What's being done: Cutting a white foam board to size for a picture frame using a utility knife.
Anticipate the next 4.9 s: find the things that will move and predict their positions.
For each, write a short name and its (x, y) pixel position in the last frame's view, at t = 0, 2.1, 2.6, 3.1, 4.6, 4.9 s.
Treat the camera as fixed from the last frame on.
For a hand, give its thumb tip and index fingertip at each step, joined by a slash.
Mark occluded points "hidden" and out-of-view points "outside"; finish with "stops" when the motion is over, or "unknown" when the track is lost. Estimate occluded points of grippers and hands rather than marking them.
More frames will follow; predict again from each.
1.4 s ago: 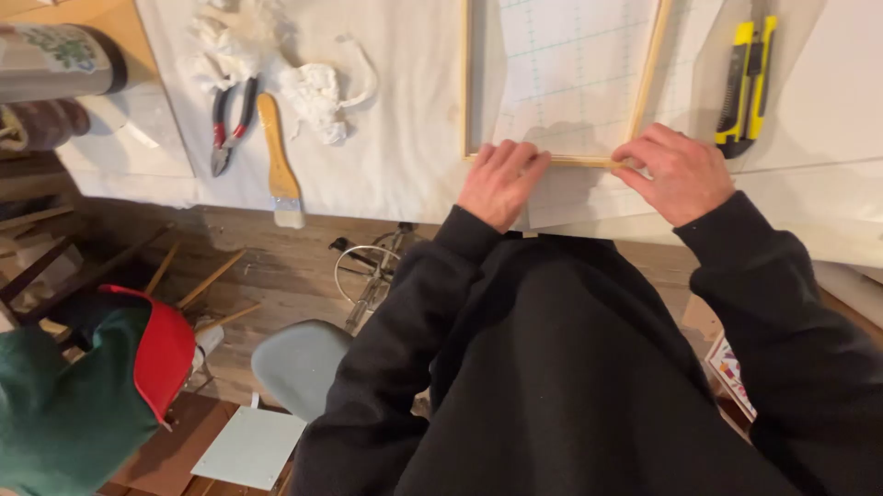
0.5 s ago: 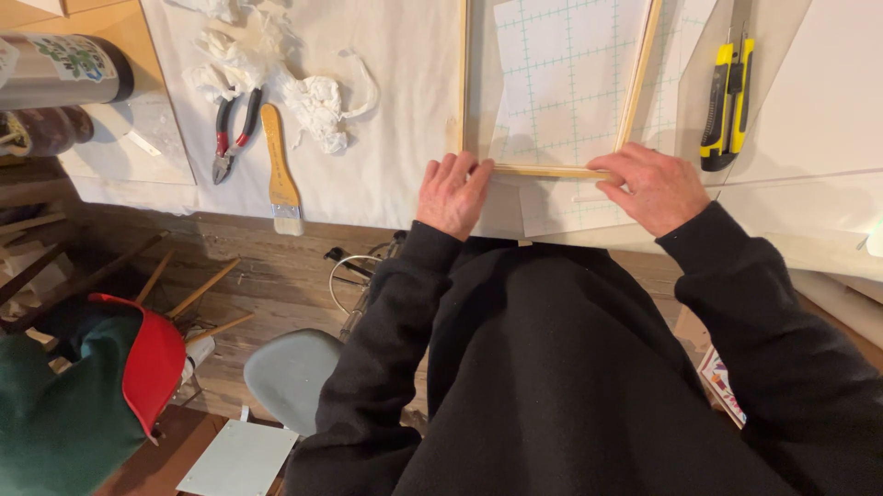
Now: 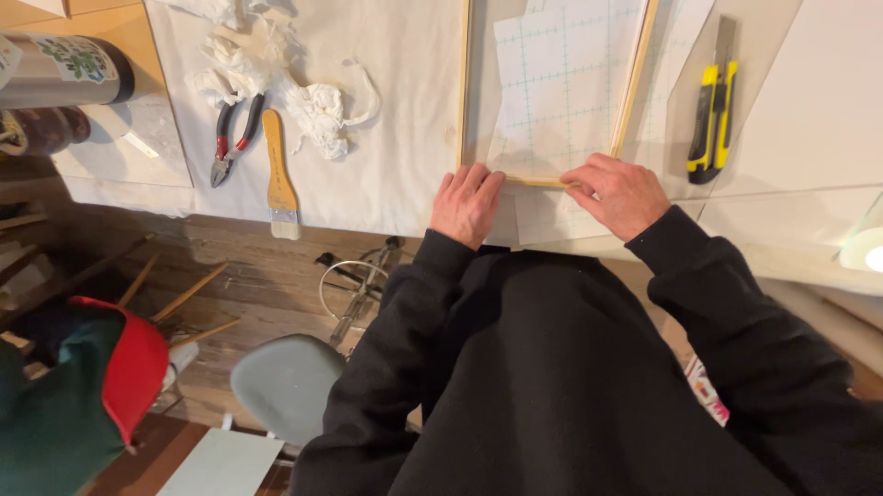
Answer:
long thin translucent plastic strip: (731, 197) (731, 197) (731, 197) (731, 197) (664, 237) (661, 229)
right hand: (571, 193)/(567, 183) (519, 242)/(503, 227) (524, 238)/(509, 220) (584, 257)/(581, 233) (617, 266)/(618, 254) (593, 264)/(594, 241)

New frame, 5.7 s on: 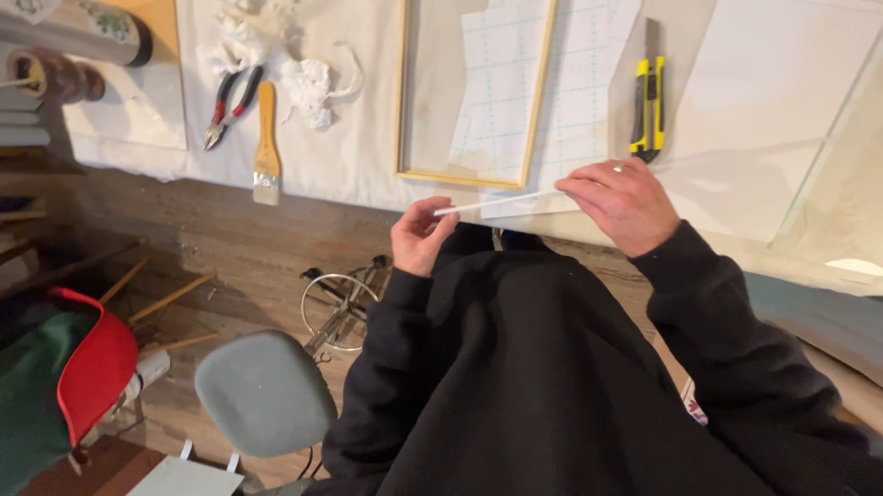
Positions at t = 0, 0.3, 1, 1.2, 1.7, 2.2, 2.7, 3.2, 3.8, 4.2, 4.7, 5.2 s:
yellow and black utility knife: (648, 99) (648, 99) (648, 99) (648, 99) (648, 99) (648, 99) (648, 99) (648, 99) (648, 99) (648, 99) (648, 99) (695, 155)
long thin translucent plastic strip: (607, 182) (590, 163) (581, 180) (572, 182) (558, 189) (562, 185) (560, 181) (593, 190) (607, 186) (602, 192) (610, 193) (611, 190)
left hand: (452, 216)/(447, 202) (455, 220)/(451, 210) (432, 185)/(425, 172) (426, 184)/(413, 163) (422, 188)/(409, 178) (412, 179)/(396, 159) (432, 176)/(428, 154) (448, 181)/(454, 166) (509, 182)/(511, 167) (518, 187)/(527, 175) (516, 187)/(527, 178) (511, 184)/(524, 179)
right hand: (574, 197)/(562, 183) (574, 179)/(560, 166) (540, 187)/(534, 176) (534, 189)/(528, 177) (525, 188)/(521, 176) (522, 179)/(518, 169) (520, 181)/(512, 170) (530, 188)/(528, 173) (552, 188)/(549, 175) (558, 189)/(554, 175) (674, 131)/(706, 104) (686, 182)/(710, 153)

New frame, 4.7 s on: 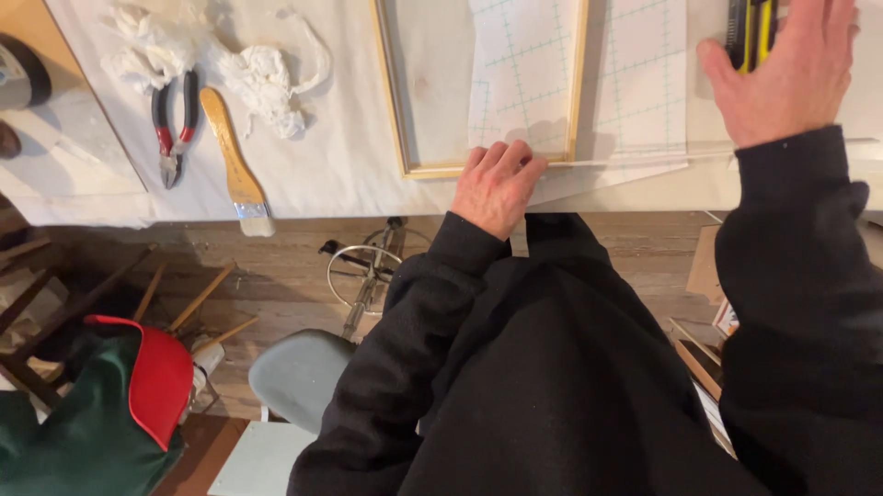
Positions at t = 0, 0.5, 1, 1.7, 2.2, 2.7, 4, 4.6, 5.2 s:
yellow and black utility knife: (751, 33) (782, 120) (755, 281) (653, 314) (569, 267) (564, 259) (561, 256) (594, 273) (640, 319)
long thin translucent plastic strip: (648, 157) (650, 153) (648, 159) (646, 165) (643, 168) (643, 166) (638, 164) (643, 166) (640, 175)
left hand: (528, 177)/(540, 165) (521, 172)/(536, 164) (523, 179)/(538, 172) (519, 182)/(543, 171) (524, 182)/(547, 170) (526, 180)/(551, 166) (524, 179)/(549, 165) (520, 180)/(544, 166) (533, 207)/(553, 189)
right hand: (731, 60)/(780, 14) (763, 148)/(798, 101) (670, 308)/(754, 261) (627, 295)/(669, 290) (547, 265)/(567, 256) (542, 259)/(559, 248) (539, 257)/(558, 245) (556, 276)/(595, 258) (638, 359)/(655, 315)

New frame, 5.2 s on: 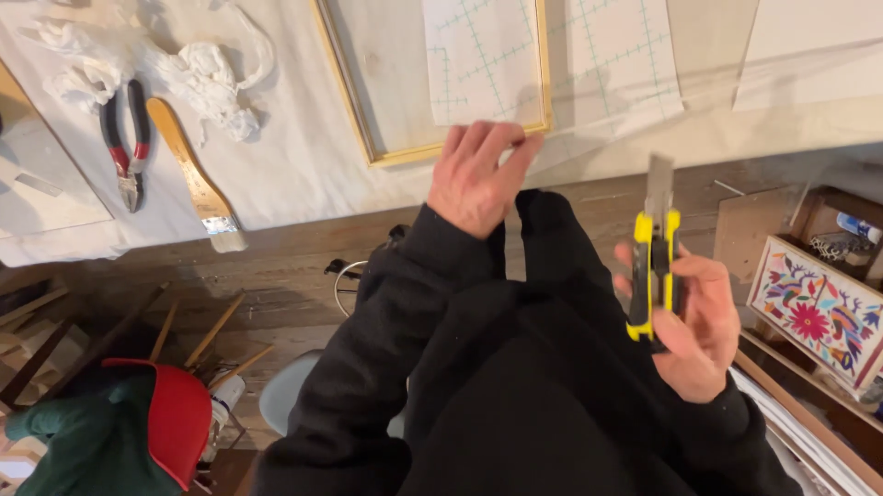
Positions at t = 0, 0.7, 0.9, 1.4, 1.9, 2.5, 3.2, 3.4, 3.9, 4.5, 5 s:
yellow and black utility knife: (655, 265) (587, 220) (581, 219) (574, 217) (575, 214) (577, 211) (590, 194) (591, 195) (647, 196) (582, 210) (469, 392)
long thin translucent plastic strip: (635, 103) (574, 139) (563, 145) (553, 150) (563, 150) (603, 151) (698, 124) (699, 117) (641, 180) stops
short thin white plastic strip: hidden hidden hidden hidden hidden hidden hidden hidden (475, 182) (439, 197) (384, 341)
left hand: (515, 159)/(534, 131) (526, 191)/(539, 165) (525, 195)/(536, 164) (523, 197)/(534, 165) (526, 194)/(538, 165) (530, 192)/(545, 168) (534, 180)/(553, 153) (534, 177)/(553, 153) (534, 180)/(550, 154) (442, 219)/(430, 179) (389, 356)/(378, 318)
right hand: (661, 316)/(675, 263) (587, 245)/(591, 200) (581, 244)/(584, 199) (575, 245)/(576, 197) (576, 243)/(579, 192) (575, 242)/(586, 190) (581, 221)/(604, 182) (584, 216)/(607, 180) (624, 205)/(651, 177) (557, 205)/(545, 167) (450, 362)/(367, 362)

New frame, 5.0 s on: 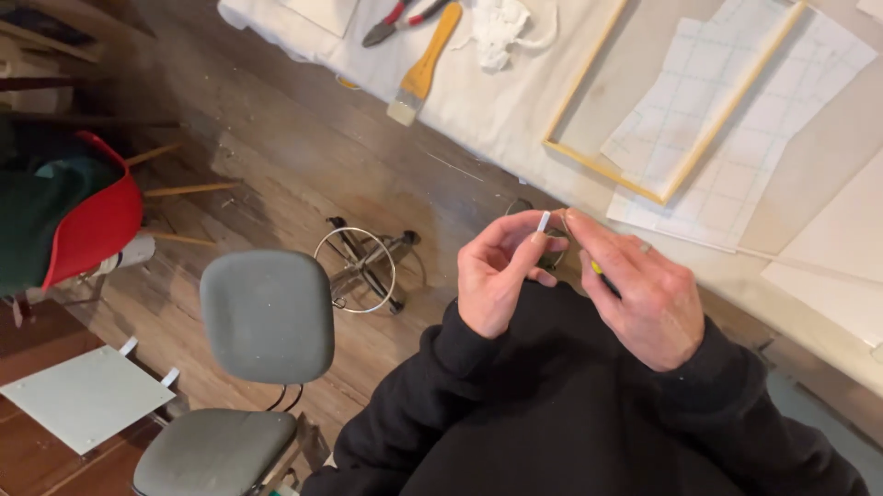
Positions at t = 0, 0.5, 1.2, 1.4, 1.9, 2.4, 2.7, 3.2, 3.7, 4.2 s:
yellow and black utility knife: (599, 271) hidden hidden hidden hidden hidden hidden (626, 310) (584, 306) (482, 268)
short thin white plastic strip: (542, 226) (532, 256) (536, 263) (533, 264) (535, 264) (536, 265) (538, 263) (530, 269) (503, 309) (415, 240)
left hand: (540, 235)/(549, 212) (526, 268)/(534, 236) (531, 277)/(539, 244) (528, 277)/(537, 245) (531, 278)/(539, 246) (531, 280)/(540, 247) (535, 278)/(539, 243) (521, 280)/(531, 255) (513, 320)/(503, 300) (424, 254)/(416, 247)
right hand: (587, 257)/(577, 212) (581, 282)/(556, 246) (590, 293)/(555, 255) (592, 295)/(554, 258) (589, 296)/(554, 254) (596, 298)/(560, 255) (588, 297)/(553, 256) (580, 291)/(572, 258) (533, 308)/(531, 294) (448, 260)/(444, 247)

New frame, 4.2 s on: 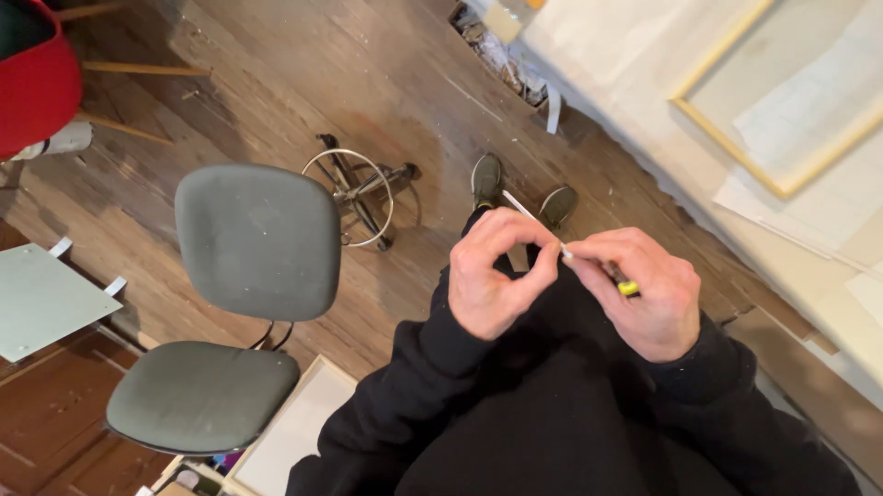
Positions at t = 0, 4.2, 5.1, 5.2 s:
yellow and black utility knife: (624, 282) hidden hidden (612, 419)
short thin white plastic strip: (538, 225) hidden hidden (558, 364)

